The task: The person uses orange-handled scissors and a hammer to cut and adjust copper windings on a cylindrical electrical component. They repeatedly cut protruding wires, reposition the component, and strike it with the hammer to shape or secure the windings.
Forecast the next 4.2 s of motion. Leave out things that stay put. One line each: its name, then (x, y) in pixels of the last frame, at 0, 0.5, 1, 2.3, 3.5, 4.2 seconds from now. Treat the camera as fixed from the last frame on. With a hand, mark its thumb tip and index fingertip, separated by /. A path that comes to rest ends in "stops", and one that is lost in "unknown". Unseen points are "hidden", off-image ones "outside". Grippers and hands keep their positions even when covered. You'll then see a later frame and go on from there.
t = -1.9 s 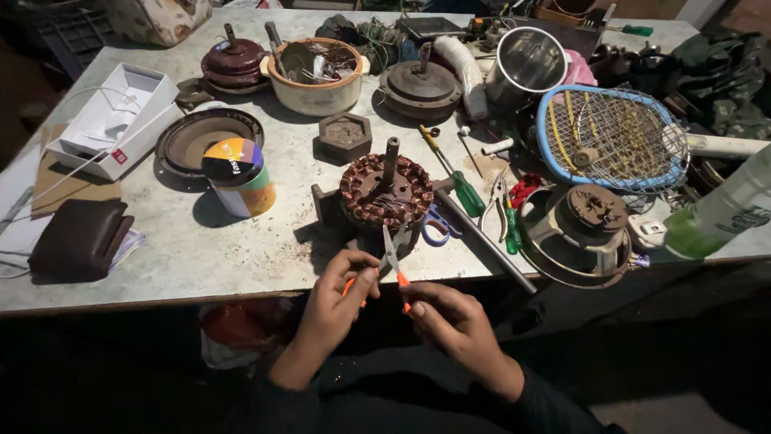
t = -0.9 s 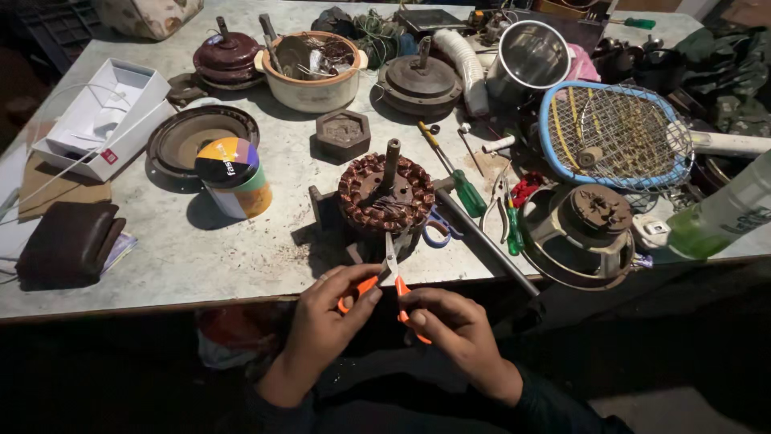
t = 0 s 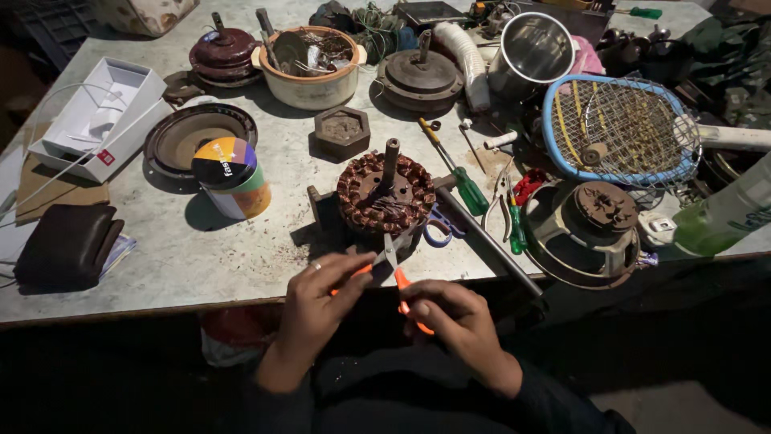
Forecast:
orange-handled scissors: (389, 269) (396, 277) (396, 279) (389, 274) (335, 258) (326, 245)
left hand: (367, 278)/(368, 256) (384, 289)/(380, 245) (382, 282)/(400, 252) (410, 312)/(396, 277) (312, 293)/(323, 253) (304, 268)/(321, 234)
right hand: (419, 307)/(407, 296) (414, 307)/(400, 294) (410, 302)/(397, 291) (420, 195)/(406, 173) (401, 209)/(402, 183) (399, 210)/(400, 184)

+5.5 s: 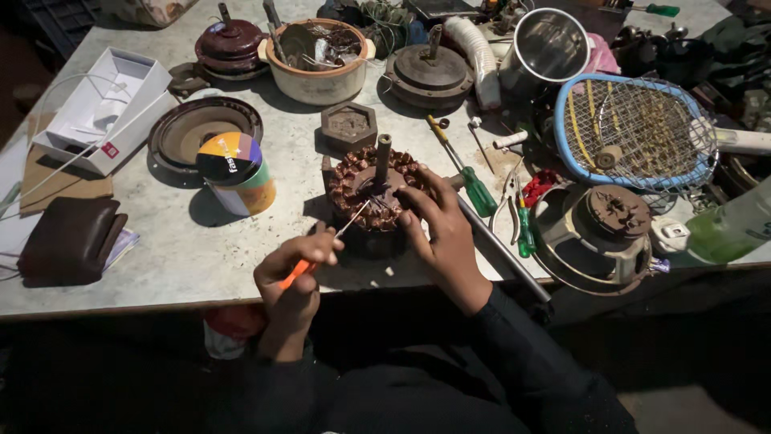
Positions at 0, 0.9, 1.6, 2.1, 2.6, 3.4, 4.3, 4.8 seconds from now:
orange-handled scissors: (317, 253) (313, 241) stops
claw hammer: (485, 233) (485, 233) (474, 224) (489, 208) (469, 211) (414, 214) (411, 211) (442, 217)
left hand: (306, 281)/(319, 255) (299, 269)/(316, 249) (295, 244)/(309, 251) (290, 236)/(280, 200) (285, 240)/(261, 194) (288, 226)/(264, 188) (291, 228)/(287, 222) (287, 250)/(298, 224)
right hand: (403, 214)/(404, 189) (404, 216)/(406, 190) (457, 239)/(477, 201) (497, 240)/(505, 212) (474, 271)/(484, 267) (446, 265)/(436, 213) (434, 255)/(422, 206) (466, 260)/(456, 215)

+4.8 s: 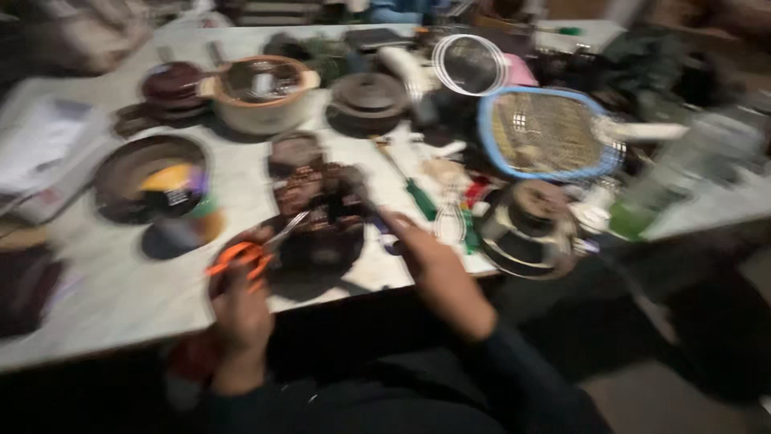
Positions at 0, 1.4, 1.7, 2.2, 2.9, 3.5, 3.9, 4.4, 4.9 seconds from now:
orange-handled scissors: (261, 250) (241, 253) (251, 261) (250, 273) (249, 274) (247, 270) (248, 272) (247, 275) (239, 282)
claw hammer: (372, 212) (366, 213) (367, 208) (366, 205) (366, 204) (373, 201) (348, 191) (351, 195) (344, 184)
left hand: (236, 261)/(246, 238) (220, 259)/(231, 242) (260, 275)/(249, 254) (263, 290)/(254, 273) (260, 292)/(255, 278) (259, 292)/(252, 279) (265, 287)/(256, 274) (245, 280)/(250, 275) (208, 278)/(227, 270)
right hand: (403, 251)/(385, 210) (389, 252)/(380, 209) (391, 254)/(380, 209) (388, 251)/(382, 207) (389, 252)/(381, 209) (399, 246)/(388, 199) (369, 233)/(366, 193) (366, 236)/(361, 189) (366, 244)/(360, 188)

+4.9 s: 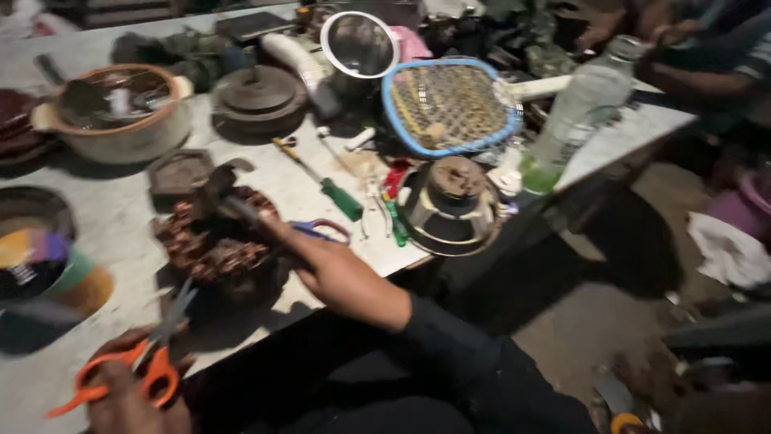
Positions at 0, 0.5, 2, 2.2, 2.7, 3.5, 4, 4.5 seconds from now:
orange-handled scissors: (151, 352) (154, 346) (159, 342) (146, 348) (135, 346) (143, 335) (131, 327) (153, 329)
left hand: (103, 363)/(129, 342) (115, 358)/(146, 334) (123, 347)/(159, 323) (98, 383)/(61, 348) (185, 357)/(109, 332) (147, 345)/(155, 327) (129, 341)/(138, 319) (168, 356)/(154, 320)

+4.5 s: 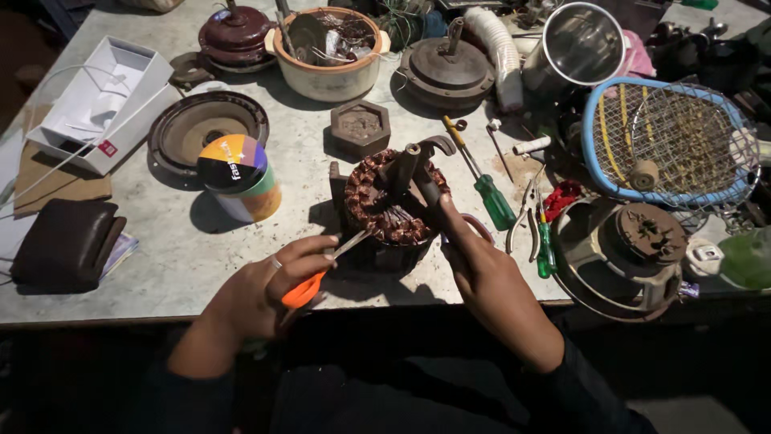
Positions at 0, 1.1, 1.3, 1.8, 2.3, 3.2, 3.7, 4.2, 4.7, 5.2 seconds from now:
left hand: (323, 294)/(326, 260) (316, 291)/(295, 271) (311, 304)/(285, 284) (309, 315)/(312, 274) (295, 297)/(305, 278) (298, 306)/(304, 264) (281, 298)/(295, 261) (266, 272)/(282, 241) (271, 280)/(296, 250) (286, 292)/(300, 260)

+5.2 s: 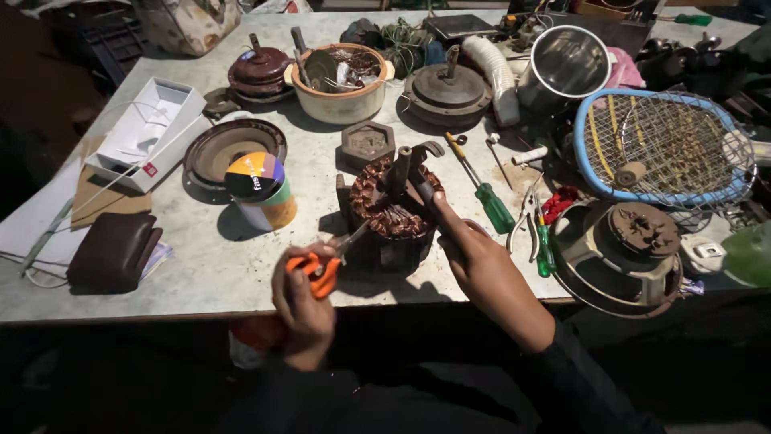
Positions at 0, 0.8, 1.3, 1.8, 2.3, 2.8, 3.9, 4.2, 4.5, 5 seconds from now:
orange-handled scissors: (329, 258) (324, 251) (330, 257) (336, 259) (341, 247) (341, 252) (337, 255) (333, 245) stops
claw hammer: (428, 193) (427, 190) (427, 186) (425, 189) (428, 186) (425, 185) (424, 181) (429, 187) (475, 188) (485, 201)
left hand: (296, 278)/(309, 253) (290, 274)/(319, 252) (289, 276)/(323, 251) (296, 281)/(336, 258) (312, 279)/(343, 246) (324, 270)/(335, 244) (301, 284)/(329, 258) (287, 258)/(310, 240) (293, 251)/(304, 238) (300, 247)/(305, 237)
right hand: (443, 249)/(439, 191) (442, 245)/(439, 189) (440, 245)/(437, 188) (438, 249)/(436, 186) (441, 247)/(440, 184) (440, 246)/(437, 186) (438, 239)/(433, 181) (442, 241)/(445, 189) (465, 236)/(483, 188) (483, 262)/(484, 211)

